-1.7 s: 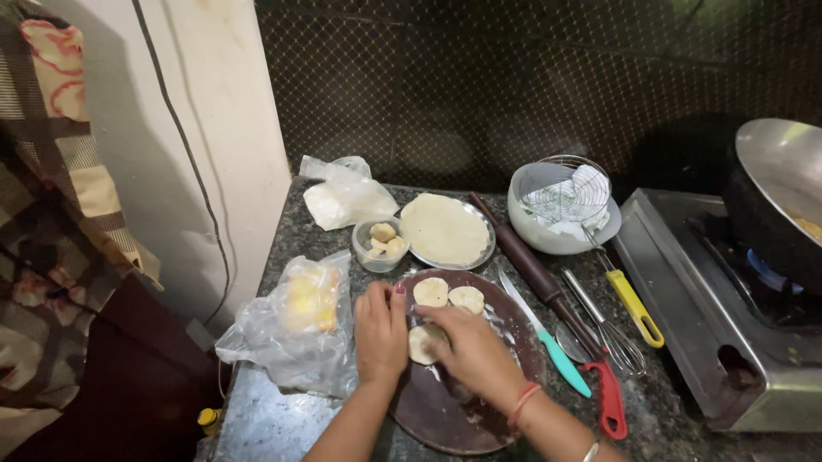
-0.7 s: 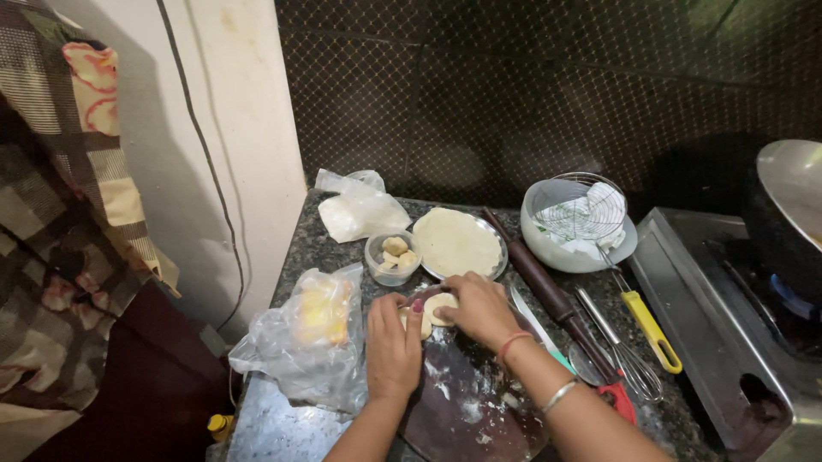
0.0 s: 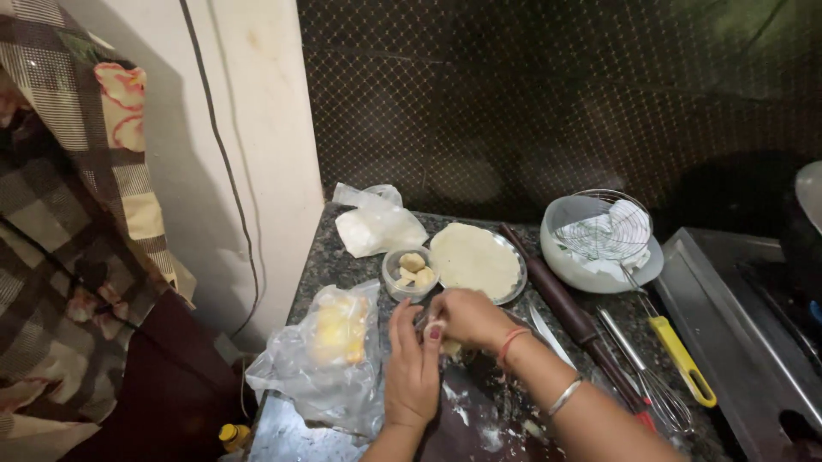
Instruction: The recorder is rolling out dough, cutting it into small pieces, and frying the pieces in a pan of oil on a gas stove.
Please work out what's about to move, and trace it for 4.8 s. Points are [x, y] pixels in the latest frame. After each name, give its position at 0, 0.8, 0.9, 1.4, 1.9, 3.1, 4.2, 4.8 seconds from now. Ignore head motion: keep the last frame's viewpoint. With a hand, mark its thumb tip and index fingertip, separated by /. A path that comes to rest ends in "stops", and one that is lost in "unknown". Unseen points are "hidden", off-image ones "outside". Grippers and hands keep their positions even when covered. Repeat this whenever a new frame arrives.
small dough disc: [412, 262] [405, 266] [407, 264] [493, 312] [502, 365] [512, 417] [471, 432] [485, 377]
left hand: [431, 329]/[414, 305] [434, 323]/[418, 305] [434, 323]/[419, 307] [438, 327]/[423, 313] stops
right hand: [440, 328]/[435, 317] [404, 260]/[411, 251] [408, 258]/[417, 249] [491, 305]/[473, 297] [497, 417]/[495, 368] [527, 441]/[515, 398] [509, 448]/[469, 422] [486, 428]/[482, 381]

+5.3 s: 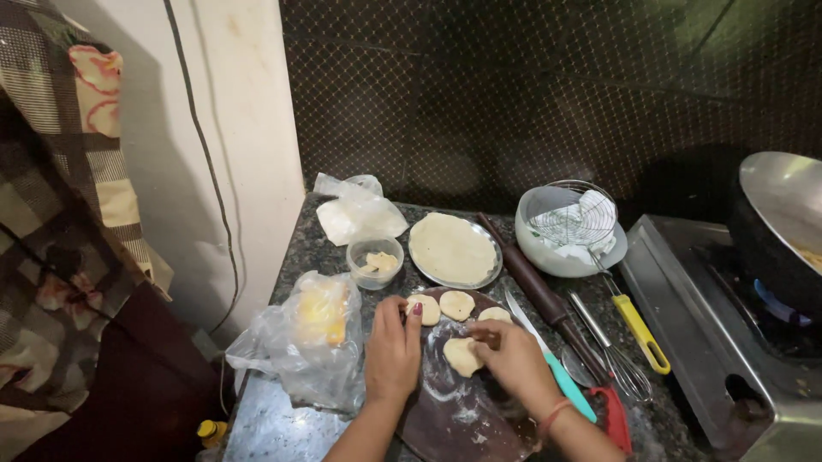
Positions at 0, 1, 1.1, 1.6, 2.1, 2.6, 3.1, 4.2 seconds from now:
small dough disc: [423, 309] [422, 312] [418, 310] [418, 300] [418, 325] [421, 326] [420, 329] [433, 370]
small dough disc: [456, 304] [456, 304] [456, 304] [456, 304] [462, 320] [406, 264] [369, 267] [369, 267]
small dough disc: [495, 317] [495, 317] [495, 317] [495, 317] [495, 317] [495, 317] [495, 324] [390, 259]
small dough disc: [462, 355] [368, 257] [368, 257] [368, 257] [368, 257] [368, 257] hidden hidden
left hand: [415, 307]/[404, 304] [402, 314]/[389, 292] [399, 315]/[383, 288] [399, 312]/[387, 289] [417, 318]/[400, 295] [415, 324]/[413, 306] [409, 319]/[409, 311] [397, 309]/[398, 297]
right hand: [473, 347]/[470, 329] [411, 294]/[405, 274] [415, 310]/[408, 288] [420, 287]/[414, 273] [458, 325]/[454, 302] [418, 263]/[420, 251] [497, 314]/[493, 300] [438, 399]/[429, 372]

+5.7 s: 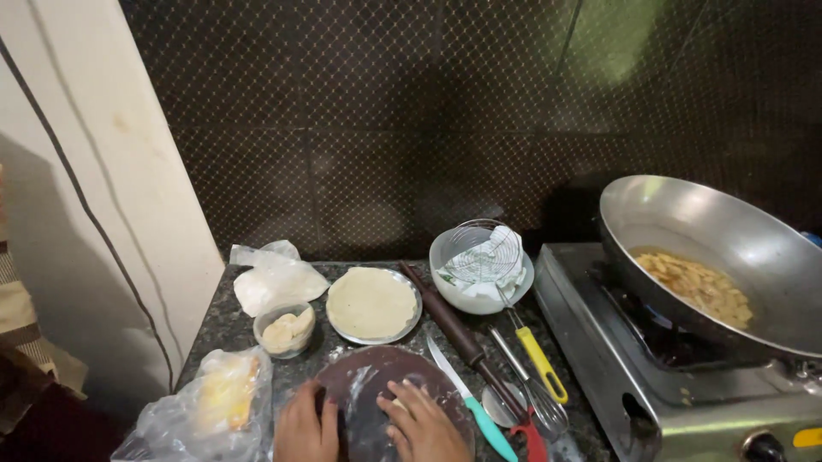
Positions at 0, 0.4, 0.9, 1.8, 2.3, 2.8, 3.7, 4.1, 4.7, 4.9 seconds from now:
wire skimmer with yellow handle: [510, 308] [510, 308] [510, 308] [512, 308] [716, 185] outside outside outside outside outside
small dough disc: [401, 403] [403, 421] [406, 425] [406, 425] hidden hidden hidden hidden hidden hidden
left hand: [332, 400]/[317, 380] [351, 410]/[327, 385] [351, 416]/[333, 390] [379, 378]/[361, 349] [493, 230]/[495, 223] [608, 214]/[585, 213] [605, 214]/[575, 216] [612, 216]/[585, 221] [601, 220]/[581, 226] [597, 221]/[580, 227]
right hand: [391, 430]/[386, 400] [391, 438]/[385, 403] [468, 364]/[462, 339] [515, 317]/[514, 294] [763, 203]/[752, 193] outside outside outside outside outside

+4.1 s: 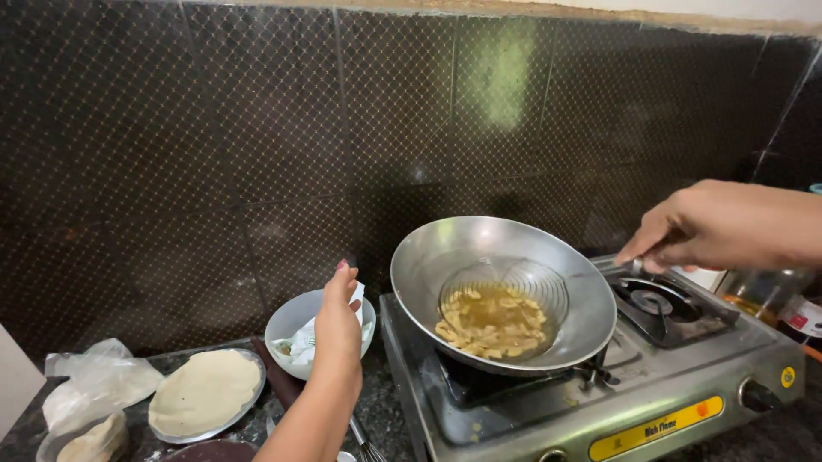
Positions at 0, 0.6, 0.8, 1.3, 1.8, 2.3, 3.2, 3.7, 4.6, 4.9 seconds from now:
wire skimmer with yellow handle: [604, 272] [570, 273] [564, 265] [591, 242] [564, 283] [559, 279] [603, 297] [576, 274] [593, 280] [578, 248]
left hand: [343, 270]/[353, 272] [339, 275]/[352, 277] [337, 275]/[351, 278] [337, 276]/[351, 279] [336, 276]/[351, 280] [335, 277]/[352, 280] [339, 280]/[357, 284] [341, 283]/[356, 285] [337, 286]/[352, 290] [334, 288]/[352, 291]
right hand: [646, 271]/[625, 268] [600, 276]/[586, 263] [591, 271]/[577, 259] [624, 245]/[607, 239] [587, 286]/[575, 275] [588, 284]/[572, 268] [657, 296]/[641, 289] [608, 278]/[596, 264] [636, 282]/[616, 272] [607, 257]/[596, 249]

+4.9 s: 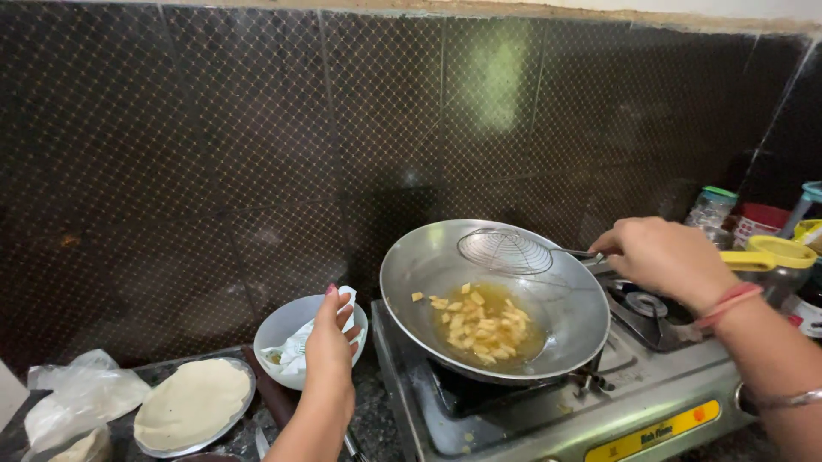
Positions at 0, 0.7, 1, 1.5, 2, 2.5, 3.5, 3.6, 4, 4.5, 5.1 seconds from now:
wire skimmer with yellow handle: [581, 253] [601, 280] [631, 276] [574, 273] [559, 264] [602, 255] [608, 279] [597, 276] [590, 276] [581, 245] [376, 305]
left hand: [331, 295]/[350, 297] [329, 297]/[348, 301] [331, 296]/[351, 301] [329, 297]/[350, 301] [329, 296]/[350, 300] [329, 298]/[350, 302] [325, 299]/[347, 302] [325, 298]/[347, 302] [319, 301]/[342, 303] [296, 302]/[322, 306] [164, 354]/[205, 353]
right hand: [610, 263]/[599, 254] [652, 276]/[620, 271] [693, 272]/[663, 270] [604, 284]/[583, 270] [594, 276]/[562, 262] [636, 264]/[613, 254] [655, 283]/[632, 272] [627, 283]/[611, 271] [626, 285]/[604, 272] [616, 266]/[604, 250] [378, 339]/[369, 314]

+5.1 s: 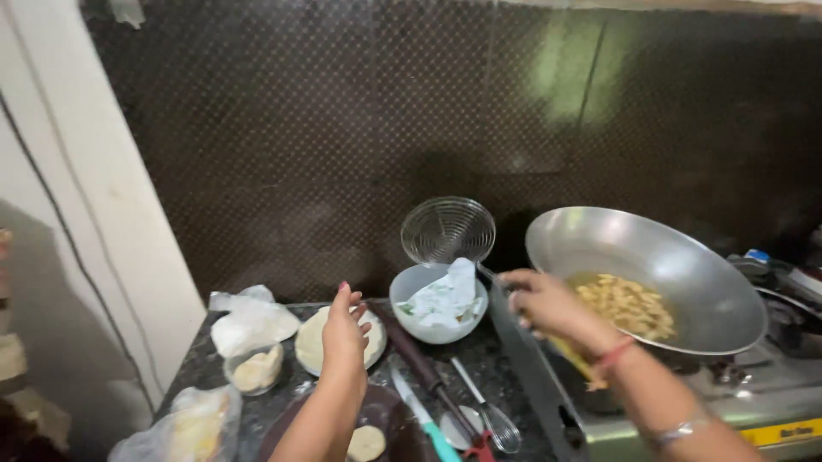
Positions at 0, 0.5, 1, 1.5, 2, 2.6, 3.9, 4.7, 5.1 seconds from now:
wire skimmer with yellow handle: [495, 277] [461, 336] stops
dark wooden rolling pin: [419, 363] [419, 363] [419, 363] [415, 358] [346, 397] [355, 418] [347, 402] outside outside
small dough disc: [366, 444] [366, 444] [369, 444] [369, 440] [369, 440] [369, 440] [369, 440] [359, 434] [350, 426]
left hand: [344, 289]/[361, 296] [306, 368]/[327, 375] [299, 398]/[302, 396] [302, 390]/[305, 387] [311, 367]/[313, 357] [283, 396]/[277, 404] [284, 397]/[274, 396] [285, 457]/outside [293, 461]/outside
right hand: [517, 301]/[503, 280] [448, 353]/[457, 335] [362, 446]/[362, 414] [426, 384]/[437, 361] [402, 388]/[409, 400] [408, 369]/[417, 376] [391, 355]/[400, 354] [345, 417]/[351, 394] [362, 430]/[357, 422]

